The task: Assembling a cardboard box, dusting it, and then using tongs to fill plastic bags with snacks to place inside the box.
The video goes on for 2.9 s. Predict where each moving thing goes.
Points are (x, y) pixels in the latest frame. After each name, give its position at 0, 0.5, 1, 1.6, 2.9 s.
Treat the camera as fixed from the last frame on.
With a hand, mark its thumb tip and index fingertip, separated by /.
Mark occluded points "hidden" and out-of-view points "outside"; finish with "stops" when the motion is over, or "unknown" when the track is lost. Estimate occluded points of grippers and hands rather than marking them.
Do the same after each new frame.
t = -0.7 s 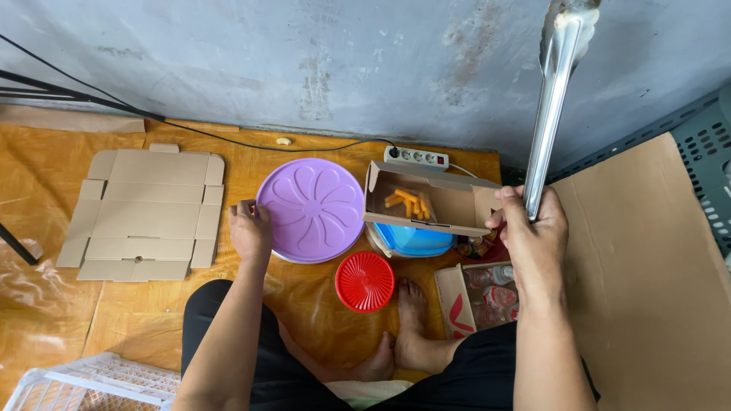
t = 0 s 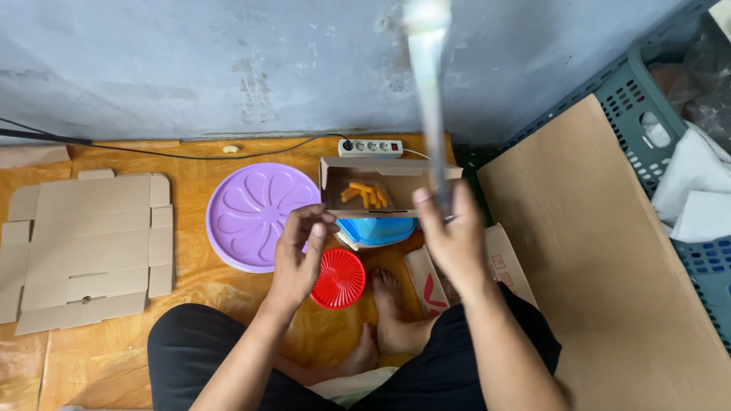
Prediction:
metal tongs: (432, 105) (267, 216) (208, 223) (239, 178) (242, 180)
left hand: (317, 223)/(320, 209) (302, 249)/(318, 250) (235, 267)/(228, 272) (266, 214)/(269, 230) (269, 217)/(269, 227)
right hand: (420, 192)/(428, 199) (338, 301)/(340, 257) (467, 215)/(461, 209) (441, 234)/(436, 213) (448, 212)/(453, 210)

